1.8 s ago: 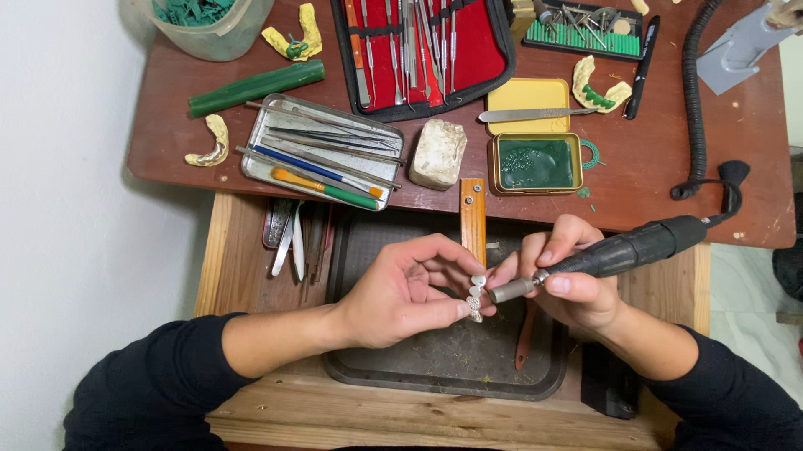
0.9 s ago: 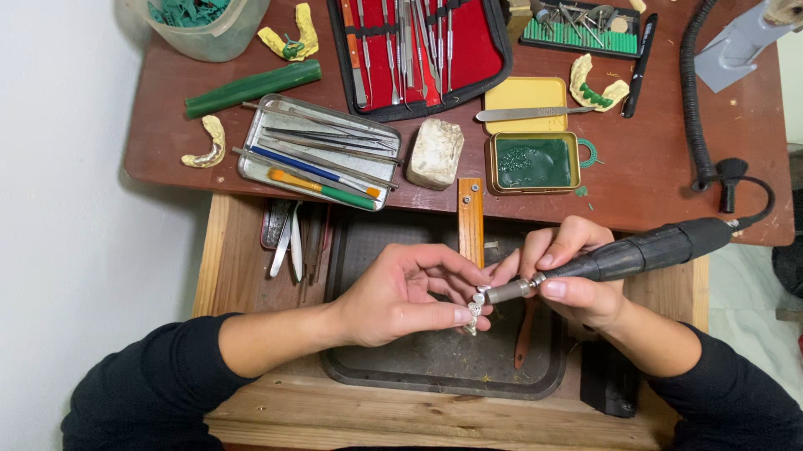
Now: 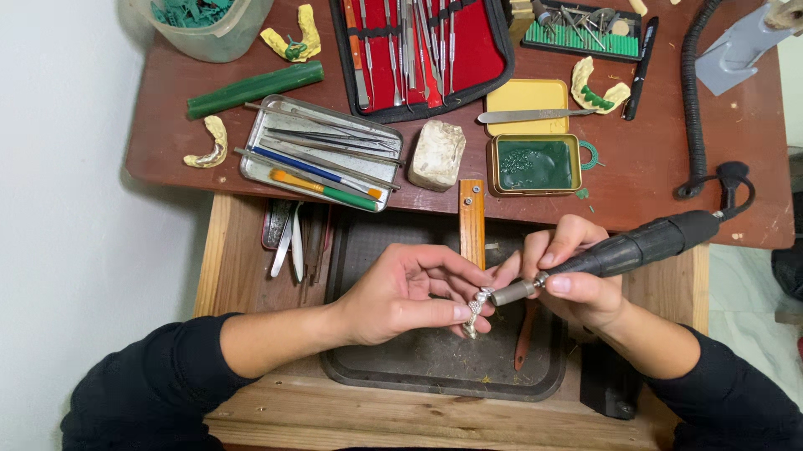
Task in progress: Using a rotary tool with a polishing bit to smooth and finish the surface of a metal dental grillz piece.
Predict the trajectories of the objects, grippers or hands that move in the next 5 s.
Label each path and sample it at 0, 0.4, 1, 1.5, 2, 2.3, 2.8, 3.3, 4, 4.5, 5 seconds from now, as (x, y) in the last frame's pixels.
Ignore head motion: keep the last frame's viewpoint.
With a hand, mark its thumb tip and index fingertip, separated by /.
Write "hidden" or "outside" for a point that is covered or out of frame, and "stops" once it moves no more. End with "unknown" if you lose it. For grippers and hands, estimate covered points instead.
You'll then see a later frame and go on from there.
silver dental grillz: (474, 311) (473, 310) (473, 312) (465, 295) (472, 292) (472, 297) (474, 298) (474, 305) (472, 309) (475, 314) (474, 315)
black rotary tool with polishing bit: (620, 253) (617, 252) (617, 253) (620, 252) (611, 258) (600, 256) (600, 253) (599, 265) stops
left hand: (469, 318)/(488, 283) (469, 315)/(487, 282) (468, 316)/(488, 284) (473, 308)/(486, 278) (477, 320)/(477, 273) (479, 327)/(477, 280) (483, 325)/(479, 282) (482, 327)/(478, 292) (482, 333)/(476, 297) (486, 338)/(477, 305) (482, 336)/(476, 304)
right hand: (552, 289)/(548, 269) (548, 289)/(546, 269) (550, 287)/(548, 268) (557, 279)/(552, 259) (546, 292)/(544, 268) (534, 290)/(533, 267) (545, 284)/(539, 264) (536, 303)/(533, 281) (535, 305)/(530, 281) (542, 307)/(535, 285) (534, 310)/(531, 286)

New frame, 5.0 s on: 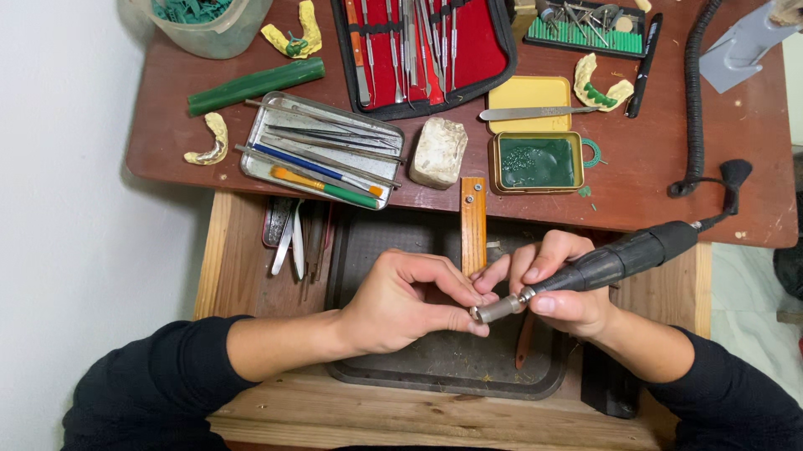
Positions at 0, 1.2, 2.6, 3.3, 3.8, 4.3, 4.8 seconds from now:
silver dental grillz: (476, 313) (479, 313) (472, 304) (475, 319) (458, 313) (462, 315) (464, 323)
black rotary tool with polishing bit: (602, 266) (604, 264) (634, 264) (628, 285) (625, 274) (611, 264) (605, 263)
left hand: (483, 334)/(478, 302) (488, 340)/(481, 301) (476, 289)/(483, 270) (475, 295)/(481, 295) (474, 300)/(472, 300) (471, 295)/(473, 296) (468, 296)/(470, 302)
right hand: (536, 308)/(533, 284) (539, 306)/(534, 283) (566, 301)/(563, 273) (562, 330)/(553, 303) (553, 307)/(548, 284) (539, 296)/(536, 277) (532, 295)/(531, 275)

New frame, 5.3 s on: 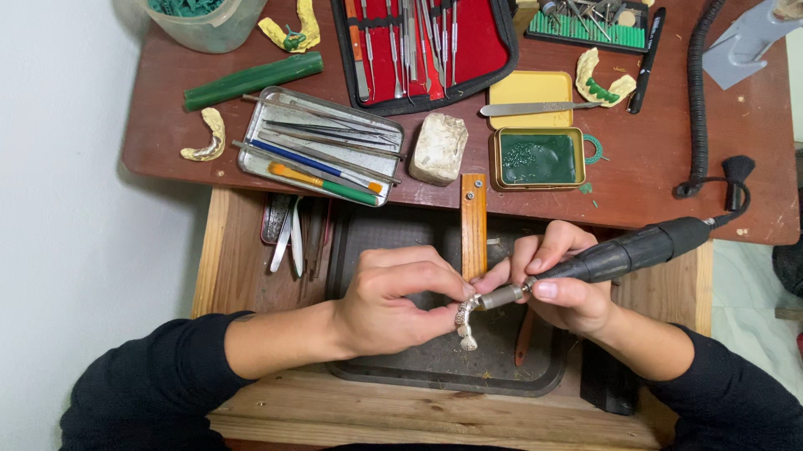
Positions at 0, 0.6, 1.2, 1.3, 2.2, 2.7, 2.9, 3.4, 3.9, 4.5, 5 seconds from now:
left hand: (467, 294)/(468, 302) (471, 299)/(468, 307) (467, 298)/(466, 309) (468, 297)/(465, 311) (471, 306)/(463, 320) (472, 309)/(463, 323) (472, 313)/(463, 325) (468, 322)/(462, 328) stops

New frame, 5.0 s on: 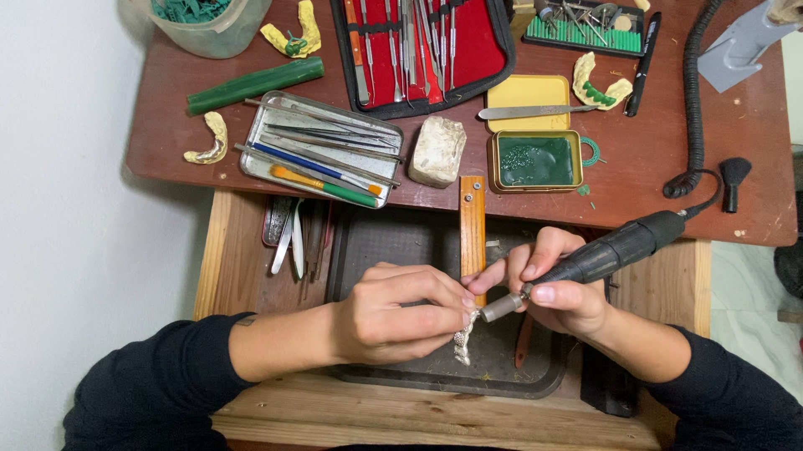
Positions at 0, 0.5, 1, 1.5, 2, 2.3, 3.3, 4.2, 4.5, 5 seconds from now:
silver dental grillz: (463, 336) (455, 316) stops
left hand: (463, 324)/(465, 331) (472, 301)/(466, 302) (469, 296)/(461, 295) (466, 299)/(461, 297) (469, 299)/(462, 300) (470, 300)/(463, 297) (477, 313)/(467, 293) stops

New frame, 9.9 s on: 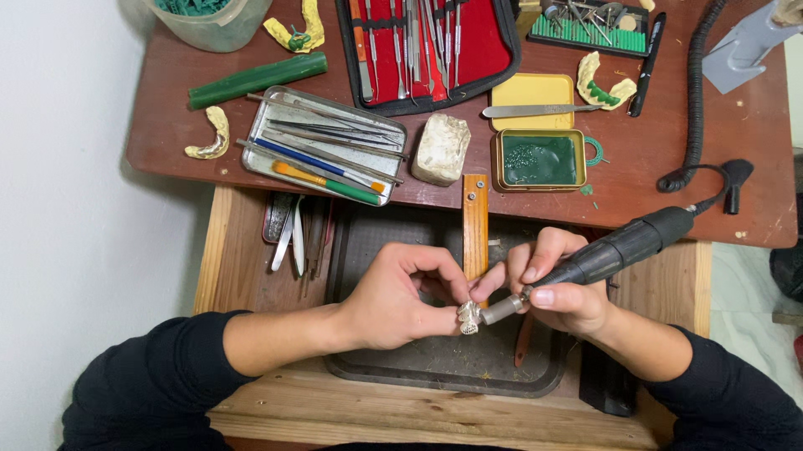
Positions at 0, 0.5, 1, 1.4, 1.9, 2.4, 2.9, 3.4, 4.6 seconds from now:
black rotary tool with polishing bit: (601, 257) (610, 269) (609, 271) (611, 271) (613, 268) (610, 272) (610, 275) (613, 272) (616, 271)
left hand: (475, 321)/(469, 298) (481, 314)/(465, 301) (480, 306)/(464, 307) (482, 307)/(465, 306) (482, 307)/(463, 306) (481, 309)/(465, 312) (477, 305)/(465, 312) (484, 307)/(466, 311) (484, 304)/(465, 300)

